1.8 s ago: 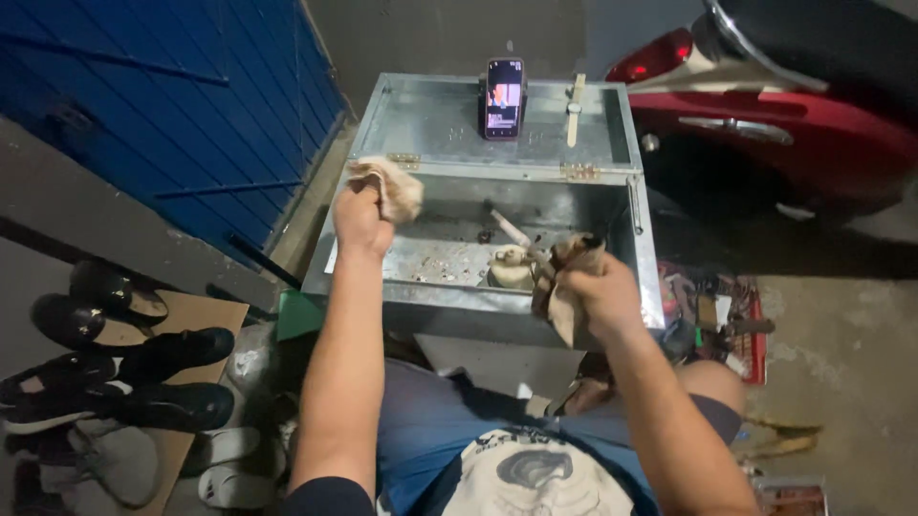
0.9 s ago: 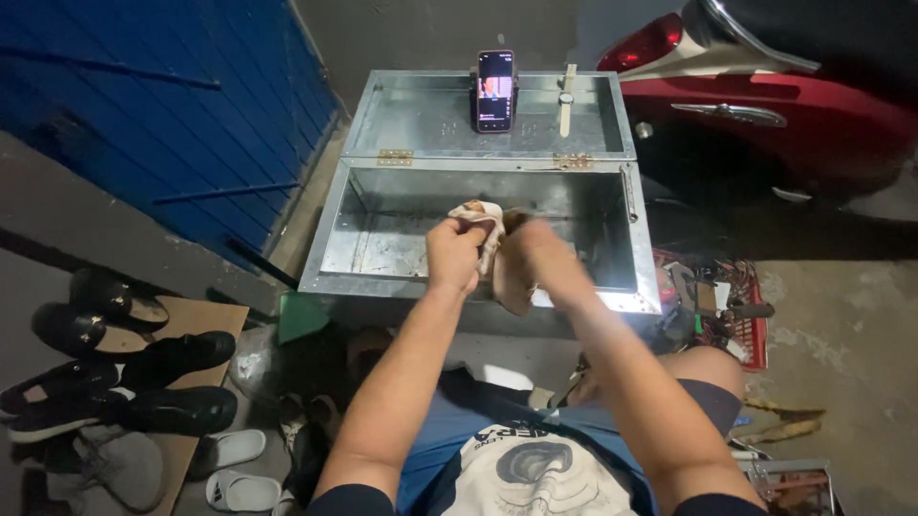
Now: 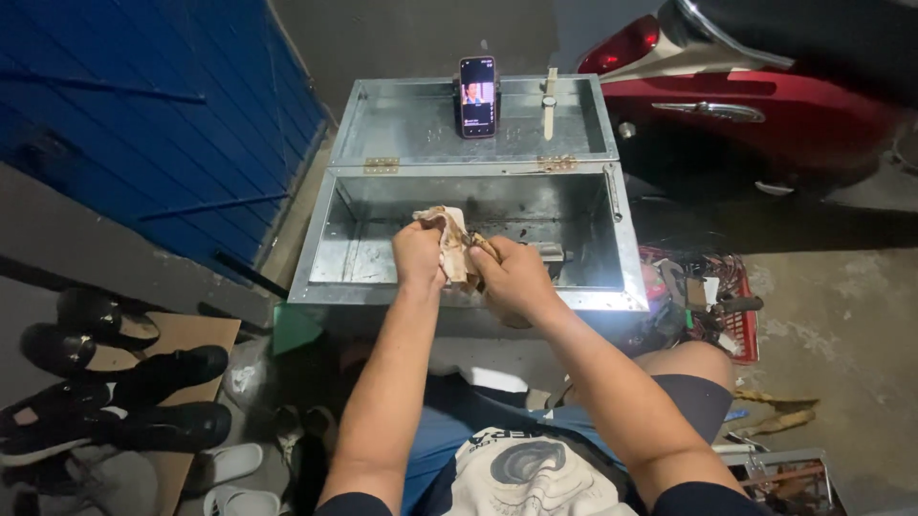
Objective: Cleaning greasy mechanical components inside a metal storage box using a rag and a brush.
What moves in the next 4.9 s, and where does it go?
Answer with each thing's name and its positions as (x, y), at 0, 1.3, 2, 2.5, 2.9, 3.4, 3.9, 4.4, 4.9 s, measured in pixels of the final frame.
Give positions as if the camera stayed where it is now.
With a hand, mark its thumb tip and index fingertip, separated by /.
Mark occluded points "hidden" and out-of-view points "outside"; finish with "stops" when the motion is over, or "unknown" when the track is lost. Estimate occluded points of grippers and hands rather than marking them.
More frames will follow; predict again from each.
stained white rag: (448, 239) (401, 235) (437, 246) (431, 245) (387, 270) (393, 272) (395, 274) (395, 269) (427, 261)
greasy brown rag: (492, 272) (517, 273) (526, 278) (508, 269) (520, 185) (500, 182) (490, 171) (637, 141) (602, 198)
rusty narrow knife: (475, 241) (488, 242) (479, 254) (466, 248) (460, 210) (455, 174) (460, 175) stops
silver combination wrench: (612, 192) (612, 192) (612, 192) (612, 192) (612, 192) (612, 192) (612, 192) (612, 192) (590, 191)
left hand: (441, 223)/(445, 214) (377, 219)/(392, 204) (435, 232)/(438, 226) (421, 233)/(423, 229) (372, 256)/(379, 258) (380, 260)/(386, 258) (380, 258)/(388, 256) (373, 255)/(380, 246) (400, 248)/(412, 237)
right hand: (475, 249)/(482, 260) (509, 277)/(511, 261) (539, 252)/(529, 257) (506, 262)/(504, 257) (503, 148)/(511, 154) (470, 161)/(491, 165) (481, 153)/(490, 158) (624, 119)/(637, 113) (597, 186)/(607, 182)

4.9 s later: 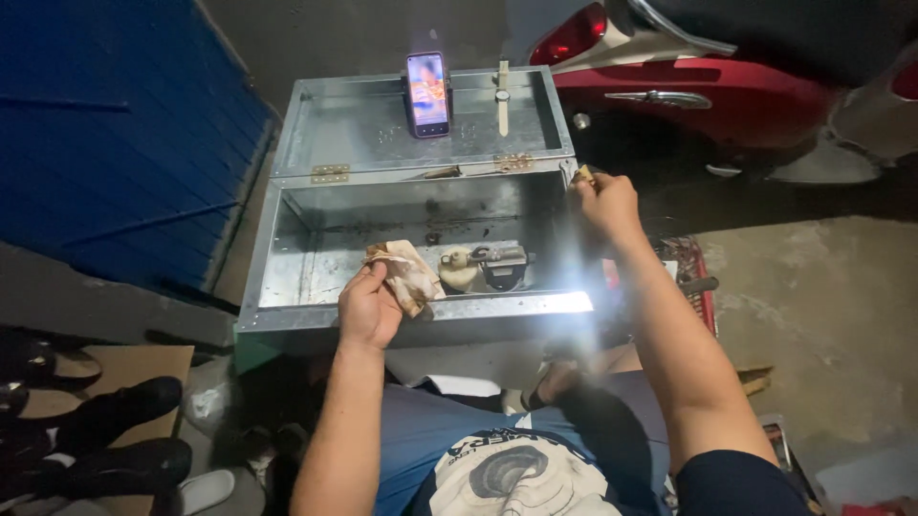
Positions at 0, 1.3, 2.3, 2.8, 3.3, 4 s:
stained white rag: (407, 274) (407, 259) (430, 268) (431, 247) (426, 236) (438, 258)
greasy brown rag: (584, 193) (581, 235) (479, 309) (480, 292) (489, 255) (482, 260)
silver combination wrench: (569, 183) hidden hidden hidden (459, 252) hidden
left hand: (378, 262)/(390, 249) (369, 250)/(387, 222) (437, 254)/(437, 248) (425, 228)/(430, 227) (430, 222)/(435, 224) (442, 256)/(448, 246)
right hand: (579, 182)/(588, 176) (581, 225)/(574, 199) (468, 281)/(470, 283) (470, 268)/(479, 274) (481, 245)/(493, 255) (479, 262)/(490, 259)

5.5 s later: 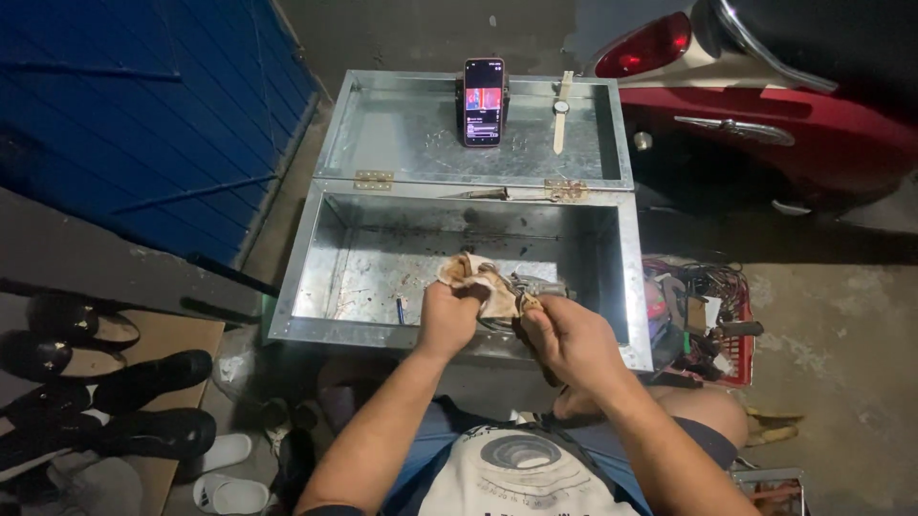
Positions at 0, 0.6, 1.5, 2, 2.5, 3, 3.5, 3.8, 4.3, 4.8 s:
stained white rag: (478, 282) (466, 281) (478, 267) (472, 267) (458, 271) (470, 267) (482, 295) (478, 289) (478, 275) (412, 276)
greasy brown rag: (532, 322) (530, 345) (554, 310) (557, 292) (519, 287) (513, 320) (521, 352) (533, 339) (555, 304) (639, 221)
silver combination wrench: (514, 287) hidden hidden hidden (489, 256) hidden hidden hidden (518, 275) (583, 185)
left hand: (483, 283)/(494, 272) (475, 274)/(473, 270) (467, 252)/(486, 267) (478, 264)/(483, 251) (453, 254)/(467, 261) (478, 256)/(483, 249) (480, 274)/(482, 269) (467, 267)/(469, 263) (470, 264)/(472, 255) (400, 263)/(401, 253)
right hand: (529, 312)/(533, 307) (533, 311)/(521, 317) (510, 308)/(504, 279) (530, 309)/(510, 277) (516, 297)/(522, 274) (513, 297)/(509, 298) (523, 307)/(514, 292) (517, 300)/(519, 298) (545, 274)/(541, 274) (631, 193)/(626, 195)

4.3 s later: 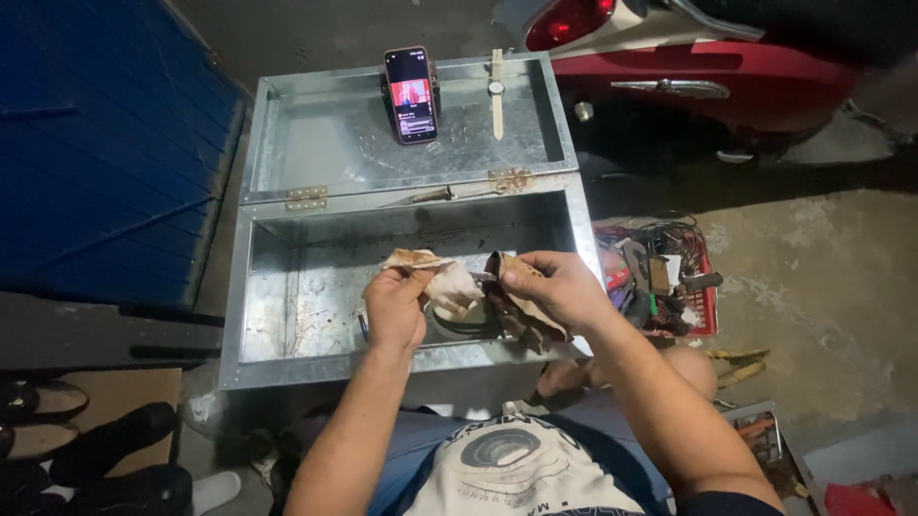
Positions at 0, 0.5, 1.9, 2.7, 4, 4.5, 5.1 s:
stained white rag: (439, 280) (368, 291) (268, 336) (305, 294) (395, 344) (398, 369) (382, 320)
greasy brown rag: (522, 305) (600, 205) (605, 183) (697, 317) (589, 305) (583, 298) (579, 288)
silver combination wrench: (480, 277) (533, 169) (520, 180) (518, 168) stops
bent blue metal tool: (363, 325) (363, 325) (363, 325) (363, 325) (403, 365) (403, 369) (393, 315)
left hand: (429, 269)/(429, 260) (352, 279)/(352, 267) (251, 331)/(247, 311) (307, 292)/(317, 297) (391, 371)/(416, 363) (394, 362)/(389, 361) (373, 322)/(371, 317)
right hand: (508, 276)/(504, 273) (589, 175)/(584, 177) (569, 179)/(588, 164) (724, 313)/(722, 337) (593, 299)/(600, 287) (588, 292)/(594, 280) (585, 287)/(591, 270)

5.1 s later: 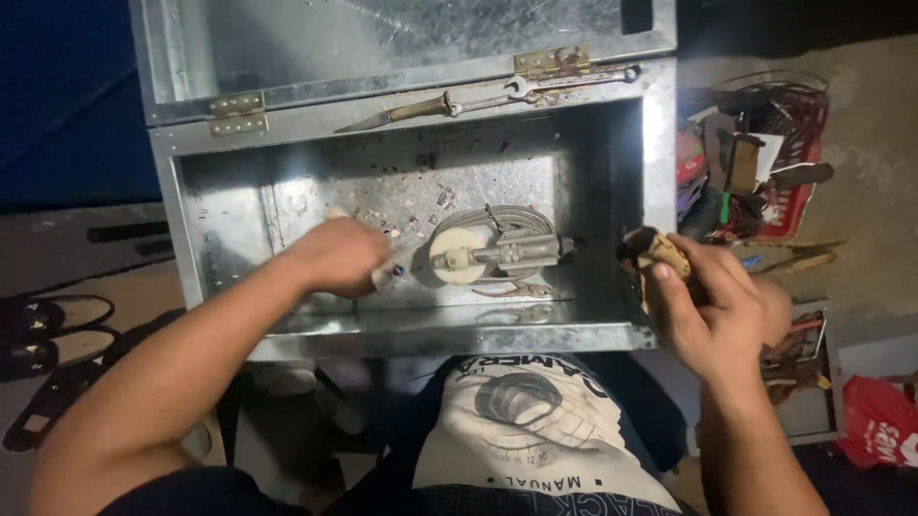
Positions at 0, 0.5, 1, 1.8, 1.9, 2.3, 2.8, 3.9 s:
stained white rag: (382, 272) (289, 246) (338, 263) (419, 189) (416, 177) (418, 145) (417, 154) (330, 244)
greasy brown rag: (651, 265) (589, 255) (447, 363) (510, 331) (504, 321) (445, 325) (501, 330) (504, 321)
bent blue metal tool: (394, 269) (318, 262) (336, 332) (362, 238) (360, 223) (413, 245) (430, 245) (390, 291)
left hand: (371, 276)/(367, 270) (295, 254)/(297, 241) (351, 263)/(353, 257) (413, 208)/(415, 178) (415, 189)/(411, 161) (392, 134)/(398, 106) (398, 143)/(397, 112) (304, 224)/(321, 200)
right hand: (661, 267)/(674, 239) (620, 248)/(625, 210) (459, 347)/(441, 308) (436, 311)/(451, 300) (435, 310)/(449, 299) (448, 334)/(467, 323) (482, 291)/(469, 299) (499, 271)/(469, 284)

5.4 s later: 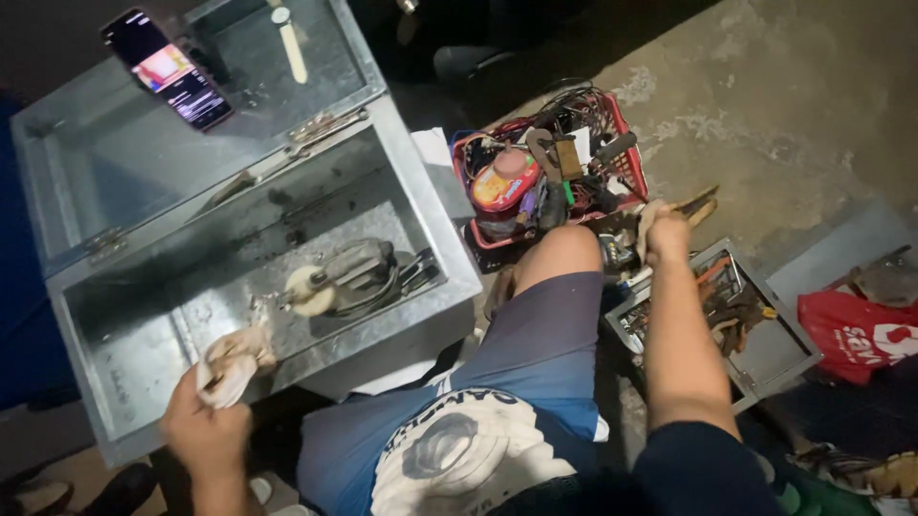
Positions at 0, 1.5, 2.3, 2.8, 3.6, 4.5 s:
stained white rag: (232, 364) (138, 429) (184, 461) (187, 462) (198, 458) (258, 465)
greasy brown rag: (653, 226) (504, 262) (319, 327) (351, 314) (277, 370) (402, 321)
angle grinder with coiled cord: (344, 280) (344, 280) (335, 334) (358, 323) (291, 364) (350, 367)
left hand: (226, 388)/(215, 360) (133, 437)/(115, 422) (184, 465)/(166, 452) (181, 472)/(172, 453) (204, 470)/(184, 450) (226, 479)/(254, 466)
right hand: (662, 200)/(652, 203) (492, 226)/(492, 176) (340, 332)/(312, 313) (371, 332)/(345, 299) (293, 384)/(276, 354) (418, 319)/(396, 318)

